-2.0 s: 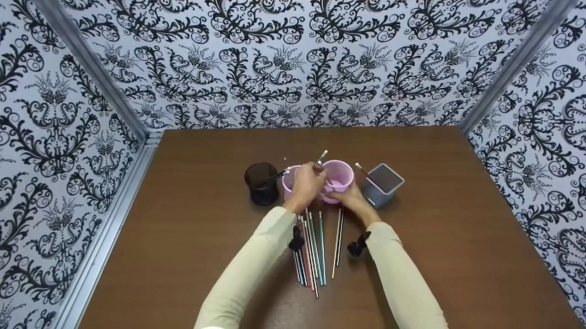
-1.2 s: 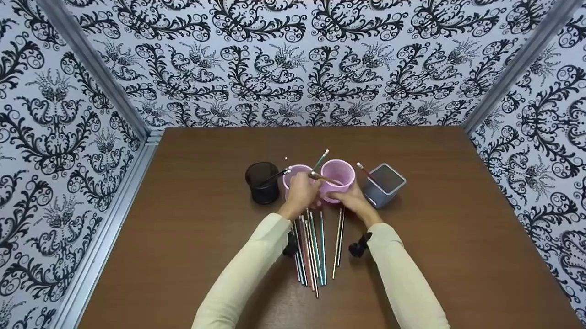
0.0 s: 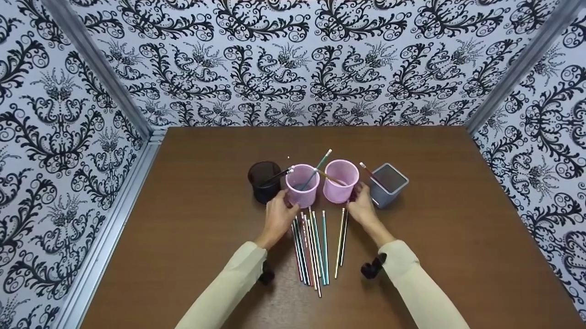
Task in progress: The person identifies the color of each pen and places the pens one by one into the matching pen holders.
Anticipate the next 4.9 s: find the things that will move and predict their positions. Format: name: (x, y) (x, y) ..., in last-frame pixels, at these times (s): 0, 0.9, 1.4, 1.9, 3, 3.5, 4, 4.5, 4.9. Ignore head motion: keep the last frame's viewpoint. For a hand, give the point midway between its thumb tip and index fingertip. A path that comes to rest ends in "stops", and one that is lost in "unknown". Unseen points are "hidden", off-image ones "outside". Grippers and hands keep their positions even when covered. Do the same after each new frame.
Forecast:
teal pencil: (326, 248) (326, 248) (326, 248) (327, 237) (312, 163) (306, 168) (300, 170) (301, 169) (296, 165)
left hand: (295, 200) (306, 191) stops
right hand: (355, 195) (326, 223) (324, 224) (324, 211) (320, 141) (306, 152) (300, 160) (303, 162) (306, 165)

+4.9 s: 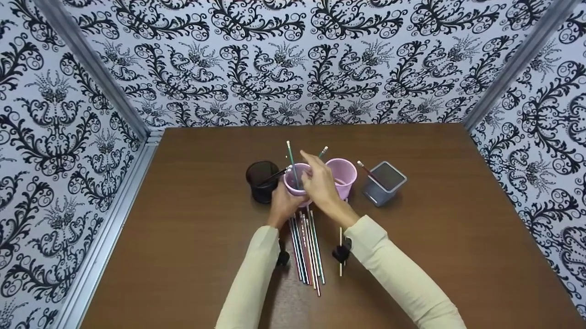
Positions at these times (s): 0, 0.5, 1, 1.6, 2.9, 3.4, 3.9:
black pencil: (343, 254) (343, 254) (343, 254) (343, 254) (351, 236) (340, 222) (314, 183)
left hand: (302, 188) (304, 188) (298, 203) (262, 197) (265, 181) stops
right hand: (304, 164) (311, 175) (321, 178) (348, 196) (353, 216) (348, 203) (321, 179)

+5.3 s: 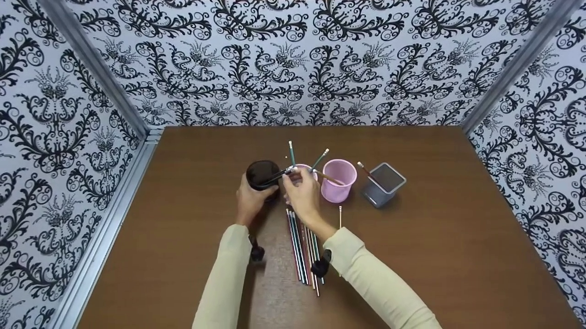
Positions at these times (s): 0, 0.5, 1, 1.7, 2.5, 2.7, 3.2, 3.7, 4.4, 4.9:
black pencil: (300, 249) (300, 249) (300, 249) (300, 249) (302, 257) (302, 257) (305, 252) (303, 242) (277, 189) (276, 170)
right hand: (288, 178) (286, 181) (288, 182) (298, 218) (302, 227) (304, 224) (301, 225) (295, 225) (279, 172) (288, 159)

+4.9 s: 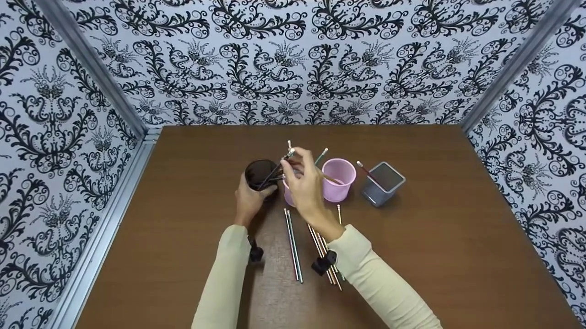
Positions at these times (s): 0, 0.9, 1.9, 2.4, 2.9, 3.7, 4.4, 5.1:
left hand: (265, 180) (265, 180) (265, 180) (264, 183) (262, 201) (294, 236) stops
right hand: (287, 159) (281, 171) (283, 172) (301, 185) (315, 195) (310, 190) (303, 191) (303, 189)

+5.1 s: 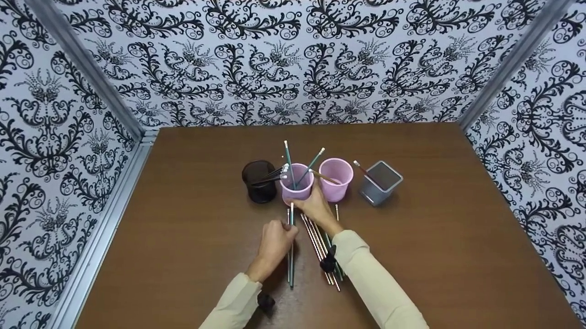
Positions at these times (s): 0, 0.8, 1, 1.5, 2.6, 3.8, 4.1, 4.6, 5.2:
teal pencil: (292, 245) (298, 168) (298, 161) (298, 168) (277, 176) stops
left hand: (294, 234) (299, 166) (299, 159) (300, 171) (290, 196) (295, 194) (298, 193) stops
right hand: (301, 189) (299, 188) (299, 189) (299, 188) (301, 193) (326, 223) (325, 228) (325, 229) (325, 216)

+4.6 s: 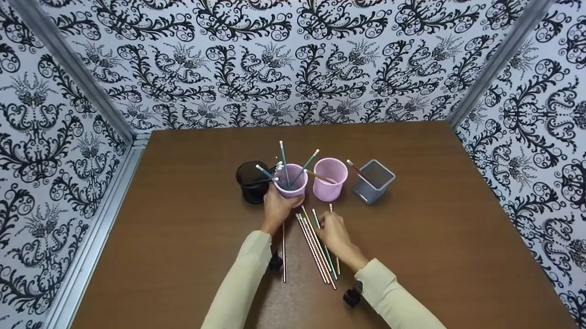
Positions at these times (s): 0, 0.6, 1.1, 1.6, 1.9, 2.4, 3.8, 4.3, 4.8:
teal pencil: (325, 245) (323, 232) (314, 190) (302, 159) (294, 159) (293, 164) (283, 168) stops
left hand: (294, 191) (293, 191) (293, 190) (293, 192) (293, 191) (293, 192) (293, 192) (285, 199) (296, 214)
right hand: (320, 229) (319, 215) (314, 174) (306, 148) (296, 151) (296, 159) (325, 166) (335, 175) (337, 180)

